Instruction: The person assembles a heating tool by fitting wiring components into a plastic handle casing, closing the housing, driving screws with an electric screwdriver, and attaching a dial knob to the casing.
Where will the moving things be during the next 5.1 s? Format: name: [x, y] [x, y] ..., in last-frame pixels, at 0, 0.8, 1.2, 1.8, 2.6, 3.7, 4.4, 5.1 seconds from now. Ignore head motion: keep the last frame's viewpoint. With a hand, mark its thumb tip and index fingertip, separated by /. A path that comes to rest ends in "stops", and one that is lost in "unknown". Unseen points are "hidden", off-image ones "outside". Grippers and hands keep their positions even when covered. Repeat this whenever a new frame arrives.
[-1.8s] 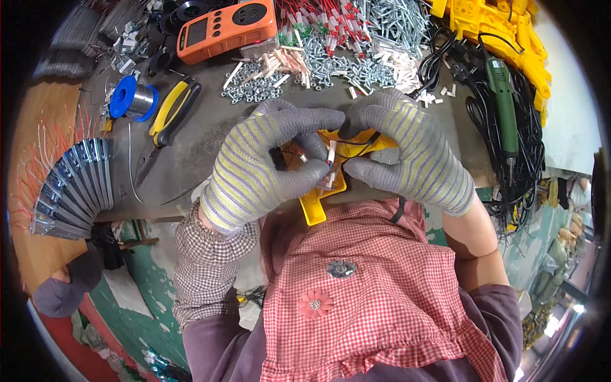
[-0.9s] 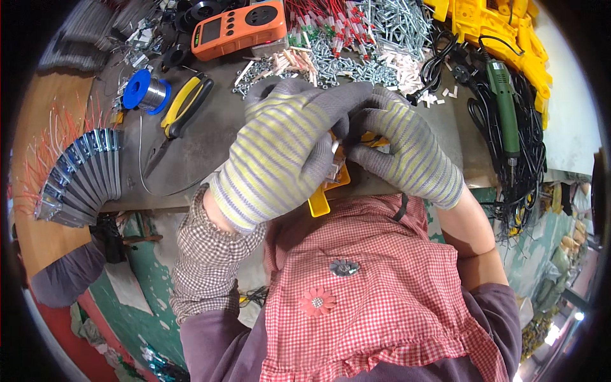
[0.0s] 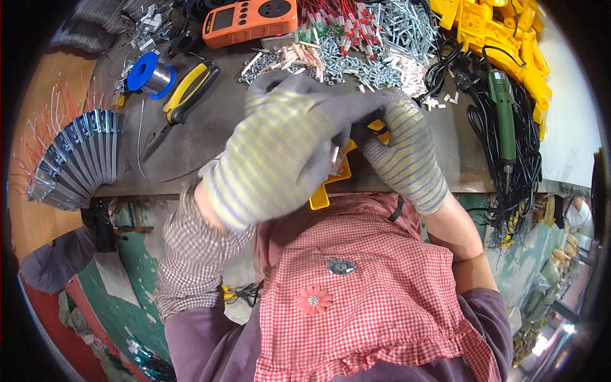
yellow handle casing with metal heating plate: [336, 172] [317, 137] [324, 128] [322, 157] [322, 157] [322, 157] [320, 152] [317, 150]
left hand: [318, 144]/[371, 103] [343, 176]/[315, 148] [349, 168]/[319, 150] [305, 139]/[304, 112] [295, 138]/[310, 125] [312, 130]/[319, 116] [283, 162]/[289, 130] [301, 181]/[318, 132]
right hand: [360, 128]/[367, 120] [348, 142]/[340, 134] [351, 147]/[345, 142] [340, 184]/[345, 156] [333, 170]/[338, 152] [335, 164]/[335, 148] [353, 161]/[353, 137] [336, 172]/[343, 149]

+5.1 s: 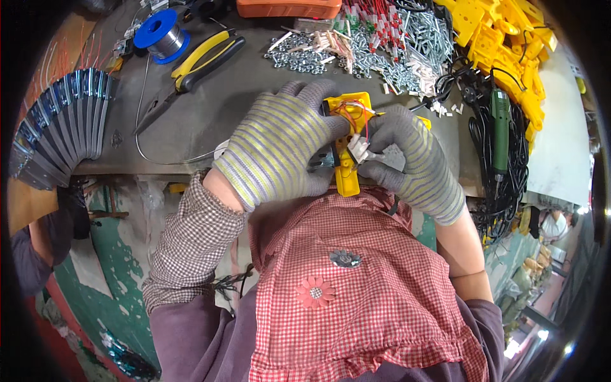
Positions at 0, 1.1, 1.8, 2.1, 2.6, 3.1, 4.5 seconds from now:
yellow handle casing with metal heating plate: [344, 141] [342, 143] [341, 143] [346, 155] [349, 177] [347, 173] [379, 181]
white thermostat switch: [359, 149] [356, 139] [353, 135] [354, 140] [356, 166] [354, 160] [379, 152]
green electric screwdriver: [499, 134] [499, 134] [499, 134] [499, 134] [499, 134] [499, 134] [539, 157]
left hand: [320, 172]/[345, 123] [322, 165]/[337, 111] [319, 164]/[333, 105] [316, 175]/[335, 98] [321, 209]/[333, 132] [316, 203]/[323, 125] [344, 188]/[399, 150]
right hand: [363, 165]/[375, 144] [376, 155]/[370, 135] [357, 156]/[361, 139] [360, 159]/[370, 144] [360, 189]/[372, 172] [370, 199]/[370, 166] [552, 161]/[546, 133]

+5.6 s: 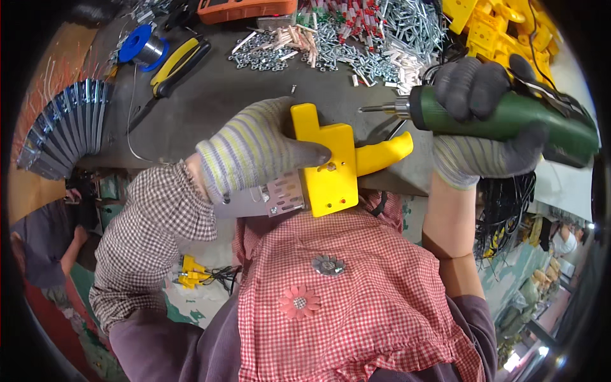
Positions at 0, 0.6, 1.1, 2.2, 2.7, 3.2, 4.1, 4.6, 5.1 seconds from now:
yellow handle casing with metal heating plate: [323, 164] [329, 160] [325, 159] [335, 153] [334, 143] [341, 164] [341, 163] [333, 139] [336, 142]
green electric screwdriver: [496, 118] [465, 228] [451, 223] [508, 278] [485, 98] [534, 184] [525, 209] [492, 140] [491, 117]
left hand: [324, 158]/[315, 122] [328, 156]/[311, 128] [331, 157]/[306, 124] [331, 155]/[317, 112] [321, 124]/[308, 76] [358, 118]/[357, 84] [343, 147]/[348, 100] [301, 186]/[289, 109] [303, 189]/[300, 114]

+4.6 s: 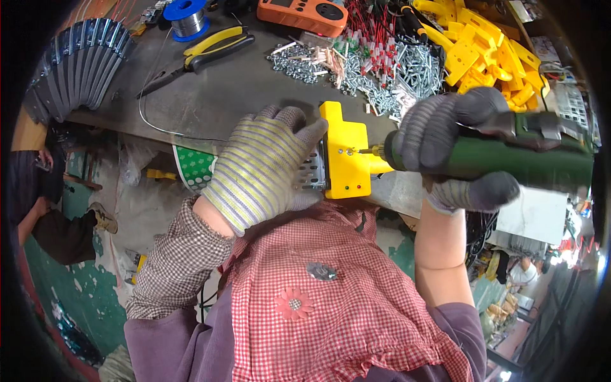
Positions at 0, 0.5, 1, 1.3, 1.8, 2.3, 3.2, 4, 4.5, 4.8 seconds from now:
yellow handle casing with metal heating plate: [342, 155] [345, 157] [338, 156] [359, 175] [321, 154] [346, 169] [341, 154] stops
white thermostat switch: hidden hidden hidden hidden [327, 145] [345, 144] hidden hidden hidden hidden
green electric screwdriver: [487, 158] [485, 147] [508, 135] [475, 161] [472, 173] stops
black power cord: [425, 121] [425, 121] [425, 121] [425, 121] [423, 122] [414, 138] [409, 143] hidden hidden [420, 129]
left hand: [311, 190]/[318, 119] [313, 193]/[326, 125] [300, 192]/[313, 122] [299, 195]/[319, 143] [275, 190]/[297, 149] [357, 145]/[375, 125] [346, 168]/[356, 147] [361, 160]/[357, 153] [360, 163]/[369, 142] [346, 153]/[364, 137]
right hand: [516, 201]/[470, 95] [520, 167]/[467, 99] [509, 144]/[509, 121] [470, 173]/[488, 160] [420, 146]/[421, 132] [418, 157]/[429, 145] [408, 160]/[412, 152] [402, 157]/[409, 143] [392, 158]/[395, 144] [382, 149]/[389, 140]

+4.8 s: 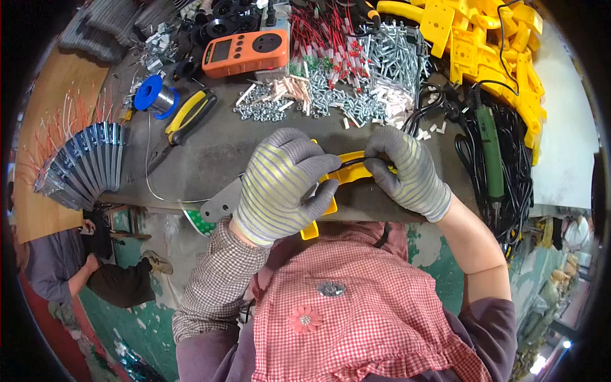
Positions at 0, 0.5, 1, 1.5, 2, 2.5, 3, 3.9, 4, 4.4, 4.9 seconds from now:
black power cord: [412, 124] [422, 111] [422, 113] [420, 126] [413, 125] [421, 124] stops
yellow casing cover half: hidden hidden hidden hidden hidden hidden hidden [545, 129] [582, 160] [483, 183] [375, 185]
left hand: [326, 185]/[336, 165] [325, 179]/[331, 165] [323, 203]/[328, 185] [314, 209]/[322, 185] [315, 212]/[317, 195] [310, 216]/[320, 193] [312, 213]/[312, 190] [314, 210]/[323, 186] [317, 211]/[325, 187] [315, 211]/[326, 184] [312, 215]/[309, 193]
right hand: [370, 164]/[373, 153] [362, 162]/[362, 148] [358, 162]/[352, 147] [316, 169]/[289, 157] [311, 186]/[289, 172] [329, 175]/[319, 157] [326, 203]/[320, 186] [551, 150]/[559, 141] [567, 149]/[569, 142] [448, 196]/[442, 145] [362, 180]/[364, 145]

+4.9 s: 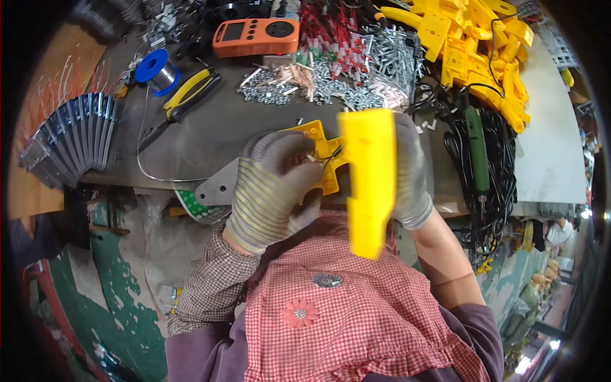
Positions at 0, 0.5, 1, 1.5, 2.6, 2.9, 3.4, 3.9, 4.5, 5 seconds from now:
yellow casing cover half: [368, 172] [317, 166] [304, 169] [259, 137] [295, 162] stops
long silver screw: hidden hidden hidden hidden hidden [387, 79] [325, 110] hidden hidden hidden
long silver screw: hidden hidden hidden hidden hidden [385, 78] [336, 268] [333, 167] hidden hidden
left hand: [310, 195]/[309, 171] [318, 218]/[328, 144] [310, 218]/[330, 150] [376, 192]/[386, 110] [347, 143]/[377, 123] [362, 118]/[396, 116] [321, 93]/[349, 59] [342, 107]/[364, 94] [320, 85]/[316, 81] [306, 105]/[316, 90]
right hand: [364, 158]/[366, 125] [341, 154]/[337, 133] [325, 146]/[322, 125] [330, 134]/[333, 124] [400, 62]/[397, 55] [392, 91]/[375, 78] [351, 282]/[340, 272] [351, 186]/[348, 166] [359, 120]/[353, 103] [351, 92]/[347, 78]

